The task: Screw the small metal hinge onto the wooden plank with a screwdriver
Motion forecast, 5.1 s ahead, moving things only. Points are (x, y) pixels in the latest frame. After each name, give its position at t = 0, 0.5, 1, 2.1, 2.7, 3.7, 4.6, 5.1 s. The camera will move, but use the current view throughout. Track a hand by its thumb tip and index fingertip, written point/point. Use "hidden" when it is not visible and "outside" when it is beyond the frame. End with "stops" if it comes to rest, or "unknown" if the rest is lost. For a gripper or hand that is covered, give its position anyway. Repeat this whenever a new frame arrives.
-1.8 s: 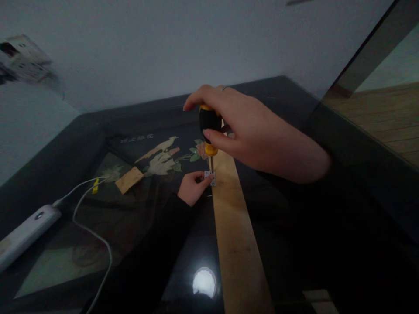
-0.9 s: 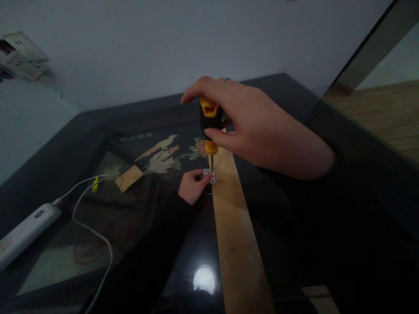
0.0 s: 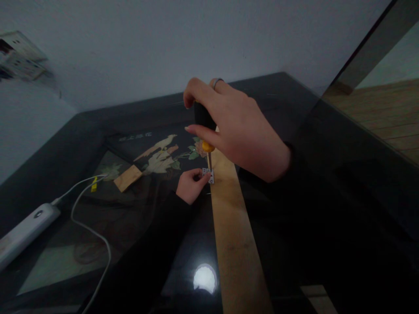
left hand: (211, 173)/(205, 183) (212, 171)/(207, 182) (211, 172)/(209, 181) (210, 171)/(208, 181) (211, 172)/(208, 181) (211, 172)/(210, 180) stops
right hand: (193, 127)/(186, 106) (196, 124)/(187, 107) (197, 126)/(189, 106) (203, 126)/(193, 112) (206, 127)/(184, 114) (204, 126)/(181, 106) (199, 130)/(176, 101) (196, 127)/(170, 106)

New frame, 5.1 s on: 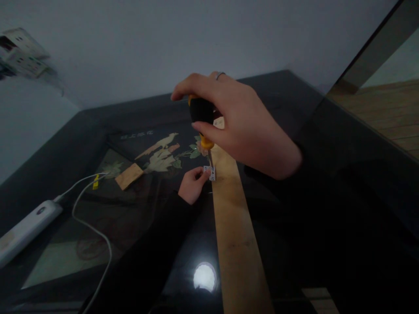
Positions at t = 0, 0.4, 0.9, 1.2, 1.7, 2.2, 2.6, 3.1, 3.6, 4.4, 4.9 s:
yellow and black screwdriver: (206, 138) (206, 138) (207, 134) (210, 126) (215, 124) (222, 135) (229, 146) (272, 157) (177, 152) (145, 170) (149, 171)
small metal hinge: (209, 174) (209, 172) (208, 172) (206, 170) (202, 169) (196, 170) (193, 174) (156, 181) (122, 180) (115, 178) (174, 191)
left hand: (212, 170)/(213, 177) (213, 169)/(212, 177) (212, 167)/(211, 176) (211, 166)/(207, 175) (206, 163)/(204, 174) (198, 168)/(199, 176) (195, 171)/(197, 176) (160, 177)/(162, 182) (124, 173)/(130, 178) (114, 170)/(121, 175) (176, 189)/(180, 191)
right hand: (199, 124)/(172, 102) (199, 123)/(175, 104) (198, 121)/(174, 98) (199, 112)/(177, 82) (214, 103)/(190, 52) (225, 118)/(228, 71) (235, 137)/(260, 94) (284, 130)/(297, 136) (176, 165)/(167, 164) (134, 187)/(141, 178) (210, 177)/(209, 178)

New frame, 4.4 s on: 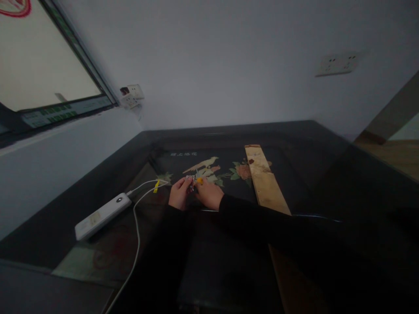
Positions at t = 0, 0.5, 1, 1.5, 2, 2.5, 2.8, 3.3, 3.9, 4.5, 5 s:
small metal hinge: (191, 182) (240, 200) (283, 215) (280, 220) (281, 222) (283, 224) (283, 224) (282, 223) (281, 225) (282, 226) (284, 227)
left hand: (195, 177)/(193, 182) (246, 198)/(242, 202) (293, 216)/(283, 226) (288, 221)/(279, 225) (285, 220)/(274, 228) (285, 224)/(273, 229) (283, 222)/(270, 225) (280, 219)/(271, 226) (275, 221)/(270, 220) (277, 219)/(277, 218) (281, 220)/(281, 220)
right hand: (194, 194)/(196, 188) (272, 193)/(266, 196) (286, 222)/(280, 210) (284, 220)/(277, 214) (284, 221)/(278, 215) (286, 222)/(281, 213) (284, 221)/(280, 214) (284, 220)/(278, 214) (284, 222)/(274, 215) (284, 222)/(286, 213) (285, 224)/(286, 213)

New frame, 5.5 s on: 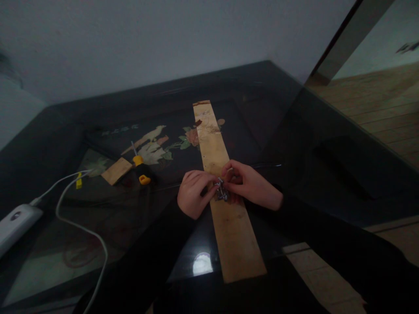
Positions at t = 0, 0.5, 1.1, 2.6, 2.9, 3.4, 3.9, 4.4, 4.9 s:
left hand: (218, 184)/(218, 183) (217, 183)/(219, 181) (215, 183)/(219, 182) (217, 186)/(221, 184) (209, 176)/(210, 171) (216, 190)/(215, 188) (221, 198)/(224, 198) (211, 175)/(205, 185) (225, 193)/(215, 197)
right hand: (223, 187)/(224, 178) (221, 187)/(215, 186) (221, 185)/(216, 181) (211, 189)/(222, 184) (214, 188)/(222, 184) (212, 188)/(221, 183) (212, 188)/(221, 183) (214, 188)/(222, 183) (218, 185)/(219, 180)

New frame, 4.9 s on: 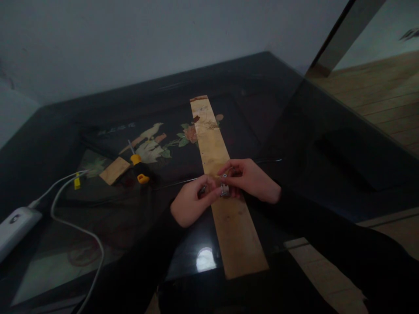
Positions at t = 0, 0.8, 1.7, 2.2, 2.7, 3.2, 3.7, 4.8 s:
small metal hinge: (224, 187) (225, 186) (216, 183) (218, 185) (220, 187) (222, 185) (220, 186) (145, 221)
bunch of small screws: (205, 185) (207, 184) hidden hidden hidden (135, 192) (115, 189) hidden
left hand: (225, 190)/(215, 194) (208, 175)/(208, 183) (217, 182)/(210, 180) (216, 181)/(217, 177) (217, 182)/(220, 181) (127, 179)/(121, 186) (125, 187)/(121, 179) (131, 196)/(140, 183)
right hand: (217, 181)/(218, 176) (218, 182)/(215, 177) (218, 187)/(208, 172) (214, 186)/(211, 172) (212, 188)/(211, 170) (212, 187)/(213, 172) (210, 189)/(211, 179) (144, 224)/(129, 216)

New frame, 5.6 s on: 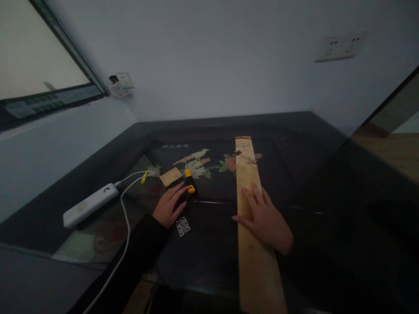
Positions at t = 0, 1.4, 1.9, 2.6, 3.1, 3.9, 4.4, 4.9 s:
small metal hinge: (183, 227) (183, 227) (183, 227) (183, 227) (183, 223) (183, 212) stops
long wooden plank: (252, 199) (209, 174) (207, 175) (207, 171) stops
left hand: (183, 202)/(187, 187) (195, 190)/(196, 177) (194, 190)/(196, 177) (175, 211)/(179, 200) (185, 224)/(185, 213) (301, 292)/(287, 277) (277, 255)/(266, 251) (278, 255)/(268, 251)
right hand: (233, 215)/(244, 188) (197, 191)/(201, 170) (196, 190)/(200, 171) (231, 192)/(226, 184) (255, 211)/(250, 215) (255, 208)/(260, 219) (253, 211)/(266, 225) (250, 216)/(263, 228)

